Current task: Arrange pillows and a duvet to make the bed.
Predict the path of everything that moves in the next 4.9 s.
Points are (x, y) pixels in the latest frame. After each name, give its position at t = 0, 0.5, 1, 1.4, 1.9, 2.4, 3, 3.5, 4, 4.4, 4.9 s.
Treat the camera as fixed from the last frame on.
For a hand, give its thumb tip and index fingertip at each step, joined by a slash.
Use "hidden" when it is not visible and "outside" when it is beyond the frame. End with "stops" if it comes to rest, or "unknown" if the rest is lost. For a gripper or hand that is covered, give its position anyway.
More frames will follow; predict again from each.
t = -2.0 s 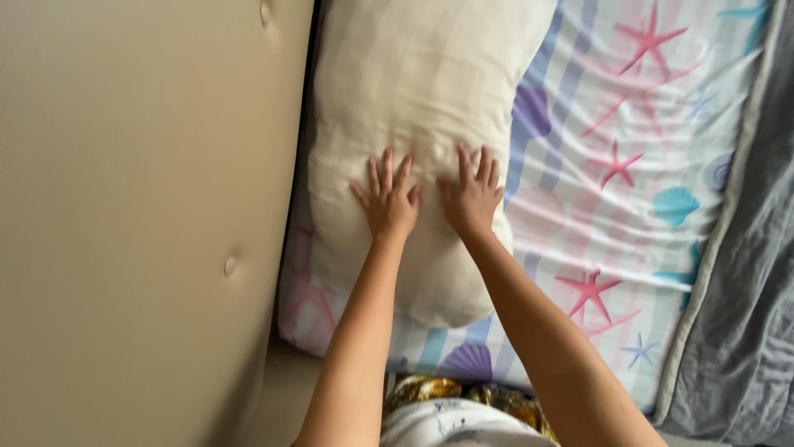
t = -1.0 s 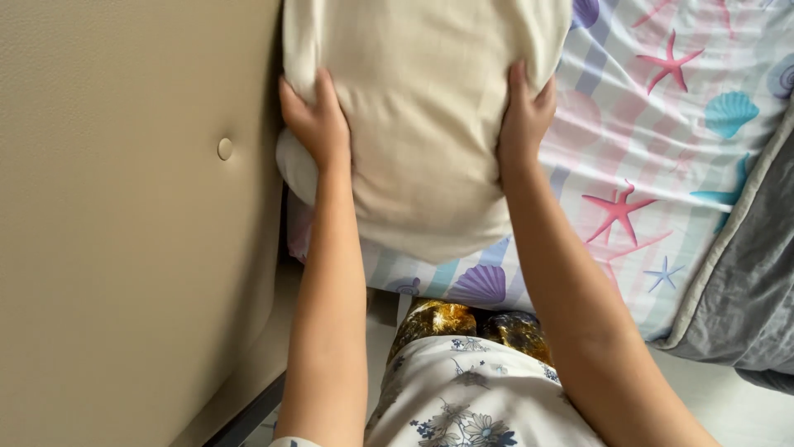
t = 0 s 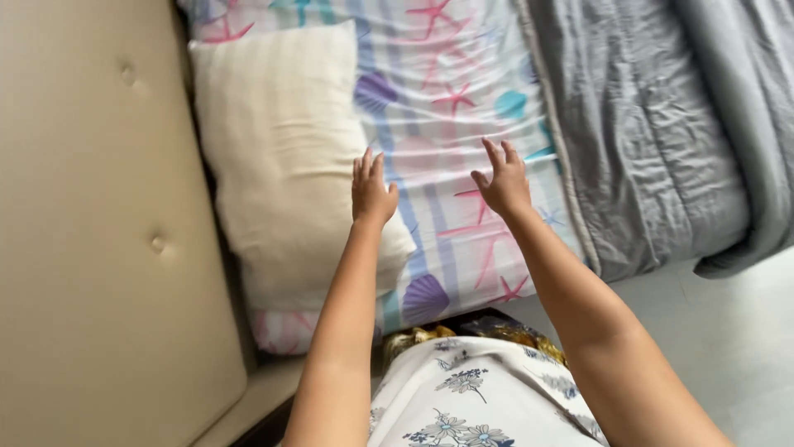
seashell-print bed sheet: (447, 130) (447, 130) (447, 130) (474, 234) (483, 206) (471, 192) (476, 182) (465, 198) (459, 185) (408, 47) (408, 47)
left hand: (394, 186)/(383, 155) (490, 237)/(484, 206) (512, 255)/(502, 227) (504, 244)/(500, 239) (516, 269)/(514, 264) (527, 261)/(527, 262) (460, 273)/(450, 249) (384, 295)/(379, 287) (387, 300)/(387, 293) (457, 234)/(455, 200) (652, 187)/(671, 137)
right hand: (474, 178)/(485, 139) (550, 222)/(568, 188) (534, 260)/(528, 224) (528, 239)/(528, 239) (540, 264)/(540, 258) (564, 253)/(561, 254) (485, 262)/(480, 235) (400, 294)/(394, 282) (404, 305)/(402, 303) (479, 236)/(493, 201) (746, 217)/outside

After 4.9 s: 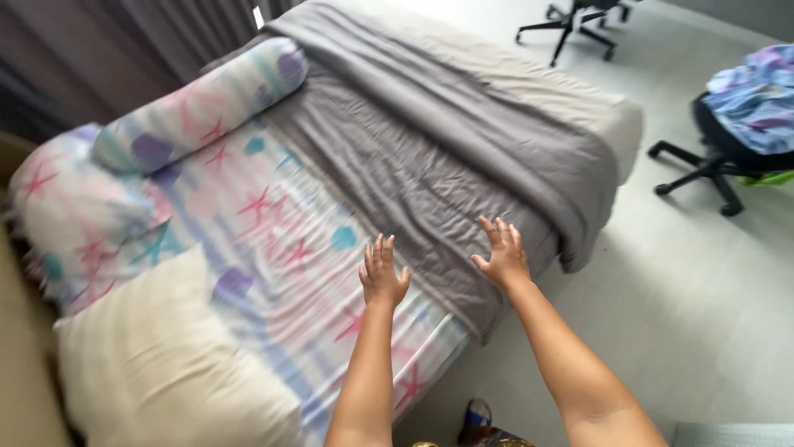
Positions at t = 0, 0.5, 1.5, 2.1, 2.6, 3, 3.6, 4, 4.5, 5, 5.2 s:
grey duvet: (434, 137) (434, 137) (434, 137) (434, 137) (434, 137) (434, 137) (434, 137) (434, 137) (434, 137) (325, 7) (322, 8)
left hand: (407, 269)/(390, 234) (549, 192)/(537, 160) (671, 69)/(656, 52) (633, 8)/outside outside outside outside outside outside (324, 5)/(314, 7) (317, 8)/(314, 8)
right hand: (473, 257)/(483, 214) (605, 193)/(624, 155) (720, 68)/(725, 39) (662, 3)/outside outside outside outside outside outside outside outside/(305, 1)

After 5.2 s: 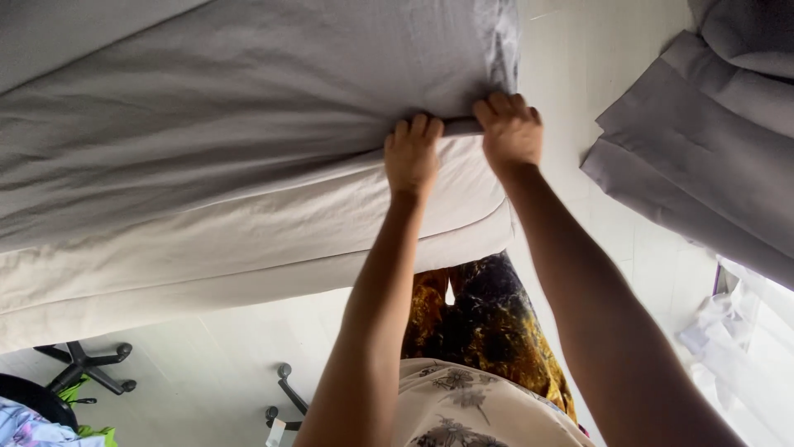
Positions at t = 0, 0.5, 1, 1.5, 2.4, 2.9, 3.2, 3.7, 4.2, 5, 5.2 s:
grey duvet: (223, 112) (206, 87) (200, 19) outside outside outside (44, 93) stops
left hand: (430, 136)/(434, 126) (485, 171)/(480, 136) outside outside outside outside outside outside outside outside unknown
right hand: (491, 113)/(479, 110) (539, 167)/(536, 142) outside outside outside outside outside unknown

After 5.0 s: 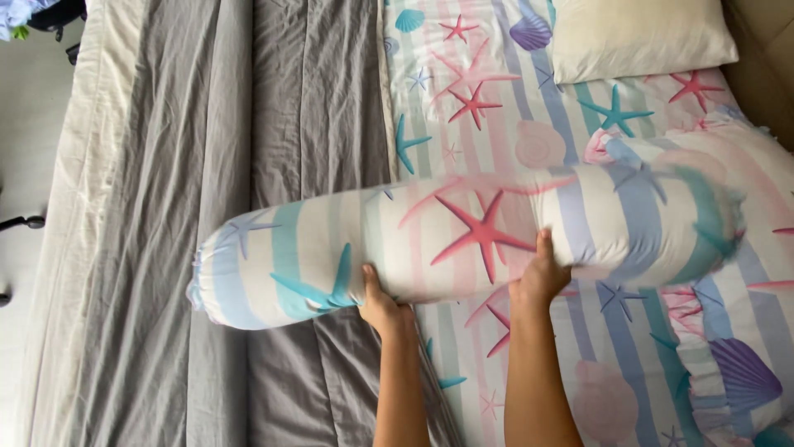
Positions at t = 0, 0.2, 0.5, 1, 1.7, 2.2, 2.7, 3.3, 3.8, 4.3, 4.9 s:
seashell-print bolster: (465, 238) (462, 163) (444, 100) (432, 94) (442, 109) (447, 100) (417, 139) stops
grey duvet: (217, 161) (217, 161) (217, 161) (217, 161) (217, 161) (217, 161) (238, 214) (231, 211) (259, 227) (258, 313) (252, 365)
left hand: (370, 263)/(370, 262) (350, 206)/(353, 201) (359, 129)/(357, 134) (396, 130)/(379, 94) (405, 157)/(388, 121) (419, 173)/(388, 158) (423, 196)/(420, 190) (428, 225)/(422, 227) (435, 272)/(413, 269) (437, 342)/(413, 337) outside/(446, 444)
right hand: (545, 228)/(554, 226) (547, 154)/(553, 148) (519, 87)/(528, 87) (449, 135)/(442, 87) (454, 150)/(449, 110) (455, 147)/(456, 107) (410, 180)/(421, 188) (424, 198)/(433, 202) (421, 249)/(433, 256) (417, 309)/(431, 312) (438, 415)/(456, 424)

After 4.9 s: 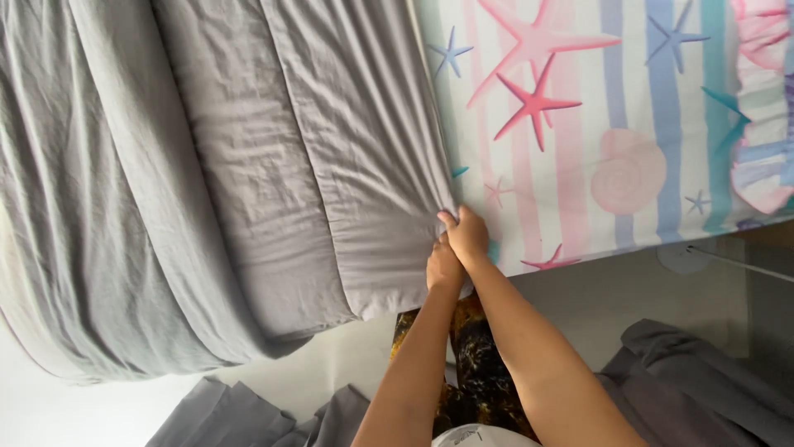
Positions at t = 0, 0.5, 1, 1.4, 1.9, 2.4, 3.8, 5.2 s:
grey duvet: (167, 137) (175, 136) (182, 132) (182, 132) (182, 132) (182, 132) (182, 132) outside
left hand: (466, 246)/(445, 239) (475, 322)/(465, 298) (492, 247)/(486, 215) (332, 337)/(287, 302) outside outside outside outside
right hand: (435, 210)/(457, 218) (463, 266)/(486, 252) (506, 258)/(518, 235) (425, 303)/(409, 259) outside/(101, 438) (13, 439)/outside outside outside

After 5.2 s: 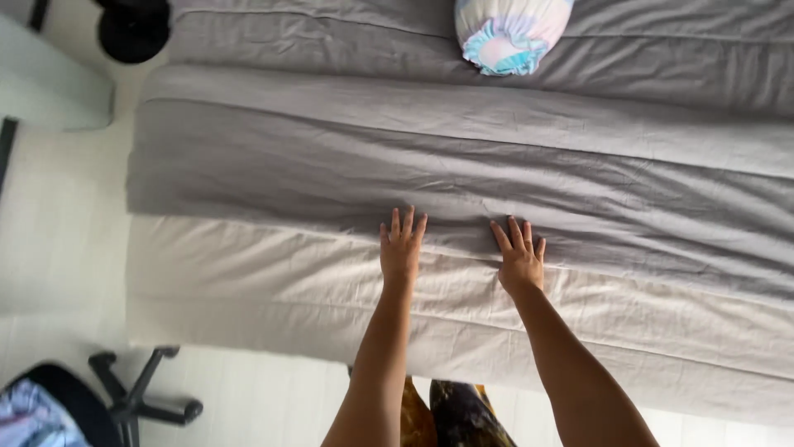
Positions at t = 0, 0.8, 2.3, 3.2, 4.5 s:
grey duvet: (484, 149) (456, 183) (476, 181) (547, 230) (481, 196)
left hand: (404, 247)/(424, 214) (408, 280)/(434, 252) (726, 315)/(748, 284) outside (637, 358)/(657, 313)
right hand: (510, 263)/(494, 223) (529, 301)/(514, 263) (773, 321)/(776, 287) outside (683, 369)/(681, 323)

